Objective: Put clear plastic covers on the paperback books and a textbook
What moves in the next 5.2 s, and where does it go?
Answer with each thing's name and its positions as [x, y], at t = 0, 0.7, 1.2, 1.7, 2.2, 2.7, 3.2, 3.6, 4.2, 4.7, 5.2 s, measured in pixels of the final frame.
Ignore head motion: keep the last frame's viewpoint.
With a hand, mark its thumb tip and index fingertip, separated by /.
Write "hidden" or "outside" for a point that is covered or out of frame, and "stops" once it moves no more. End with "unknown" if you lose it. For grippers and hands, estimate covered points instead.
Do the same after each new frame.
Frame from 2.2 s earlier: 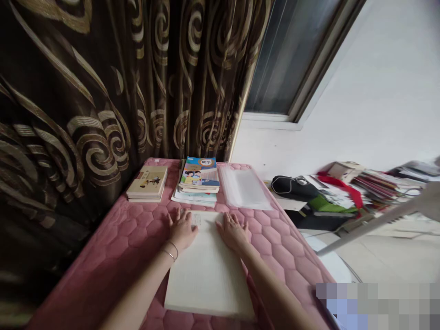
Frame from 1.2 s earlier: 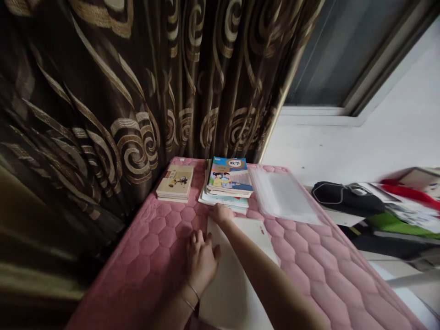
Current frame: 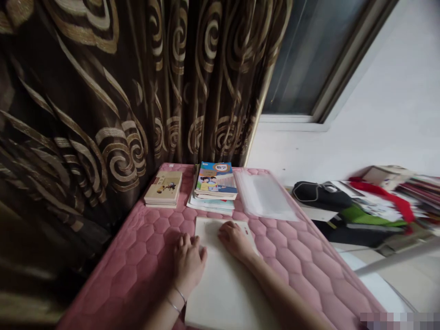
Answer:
beige illustrated paperback book: [221, 266] [224, 267] [225, 267] [223, 267] [225, 267] [225, 267] [228, 268] [228, 267] [229, 265] [233, 256] [234, 256]
left hand: [202, 247]/[200, 239] [270, 267]/[255, 246] [269, 268]/[256, 247] [268, 267]/[255, 247] [268, 267]/[255, 248] [271, 274]/[247, 242] [204, 253]/[198, 235] outside/[246, 299] outside/[252, 315] [199, 252]/[205, 254] [189, 248]/[197, 251]
right hand: [222, 234]/[220, 232] [258, 243]/[258, 248] [247, 220]/[253, 224] [253, 241]/[260, 241] [248, 220]/[255, 224] [255, 247]/[251, 248] [254, 245]/[251, 248] [234, 227]/[236, 227] [237, 223]/[242, 226] [273, 257]/[281, 269] [272, 258]/[276, 271]

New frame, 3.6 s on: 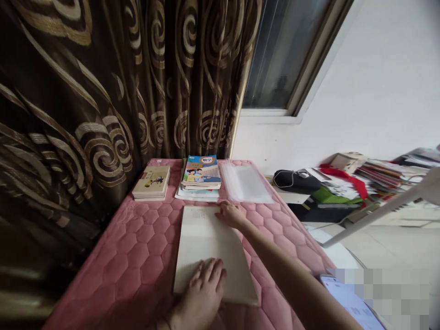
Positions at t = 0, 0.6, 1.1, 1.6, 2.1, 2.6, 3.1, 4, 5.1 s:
beige illustrated paperback book: [212, 247] [213, 246] [216, 238] [217, 238] [218, 237] [197, 236] stops
left hand: [228, 301]/[226, 270] [227, 295]/[231, 282] [185, 237]/[191, 238] [177, 235]/[184, 237] [184, 232]/[187, 225] [180, 231]/[185, 226] [177, 230]/[178, 227] [176, 232]/[177, 230] [177, 246]/[176, 253]
right hand: [218, 213]/[220, 213] [220, 209]/[225, 212] [250, 235]/[257, 244] [250, 236]/[253, 246] [252, 232]/[254, 240] [209, 241]/[202, 229] [194, 256]/[189, 236] [180, 223]/[177, 213] [216, 250]/[223, 258]

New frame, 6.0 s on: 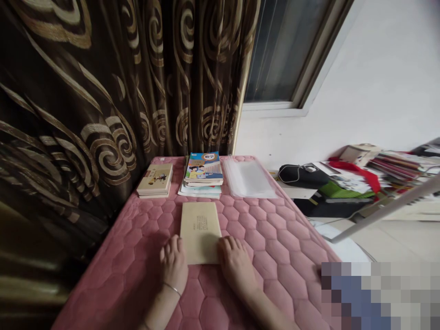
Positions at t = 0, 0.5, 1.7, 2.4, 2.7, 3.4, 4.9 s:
beige illustrated paperback book: [201, 232] [201, 231] [201, 234] [199, 233] [199, 232] [205, 230] [218, 235]
left hand: [181, 248]/[185, 242] [195, 267]/[197, 242] [218, 288]/[219, 251] [183, 242]/[179, 236] [187, 237]/[180, 235] [224, 236]/[223, 229] [208, 231]/[211, 219]
right hand: [222, 249]/[215, 247] [211, 281]/[216, 250] [186, 226]/[178, 219] [210, 241]/[204, 228] [211, 242]/[203, 227] [224, 212]/[209, 218] [227, 224]/[226, 228]

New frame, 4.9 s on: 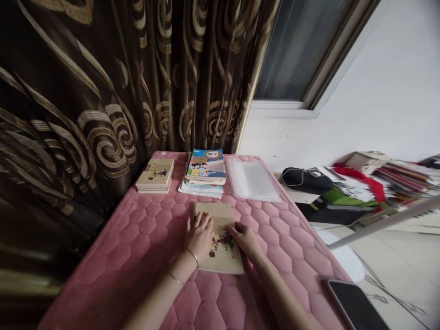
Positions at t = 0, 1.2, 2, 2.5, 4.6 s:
left hand: [207, 231]/[211, 219] [201, 211]/[199, 199] [208, 219]/[208, 207] [225, 294]/[223, 254] [202, 230]/[199, 224]
right hand: [227, 226]/[226, 229] [213, 228]/[210, 217] [220, 214]/[223, 204] [202, 217]/[209, 201] [234, 233]/[230, 224]

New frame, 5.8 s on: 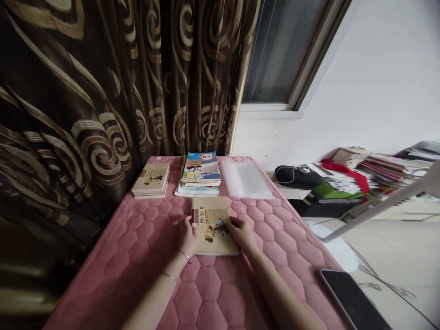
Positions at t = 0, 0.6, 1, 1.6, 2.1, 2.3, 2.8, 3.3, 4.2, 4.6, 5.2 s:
left hand: [192, 228]/[192, 218] [192, 237]/[195, 230] [191, 232]/[196, 232] [218, 253]/[220, 253] [205, 254]/[209, 251] [206, 252]/[211, 252] [199, 251]/[202, 254] [194, 252]/[198, 254] [193, 254]/[199, 242] [192, 256]/[195, 242] [201, 250]/[206, 258]
right hand: [226, 222]/[222, 221] [227, 222]/[224, 216] [229, 228]/[228, 222] [229, 238]/[227, 227] [226, 254]/[223, 241] [216, 256]/[212, 244] [222, 254]/[218, 251] [236, 254]/[229, 252] [235, 254]/[230, 243] [235, 253]/[230, 245] [212, 254]/[208, 252]

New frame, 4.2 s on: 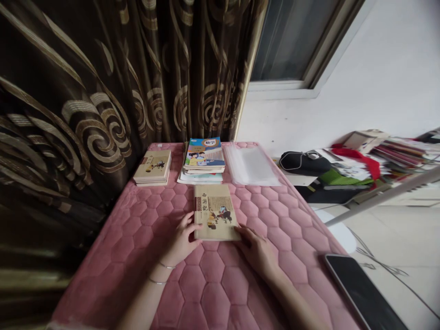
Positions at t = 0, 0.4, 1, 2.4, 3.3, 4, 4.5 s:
left hand: [197, 238]/[203, 228] [195, 240]/[198, 227] [205, 235]/[210, 242] [207, 236]/[210, 242] [197, 237]/[199, 239] [186, 233]/[192, 229] [182, 194]/[187, 190]
right hand: [239, 239]/[234, 228] [238, 238]/[234, 230] [216, 239]/[211, 237] [217, 239]/[214, 238] [240, 237]/[234, 237] [226, 190]/[225, 192] [241, 209]/[242, 214]

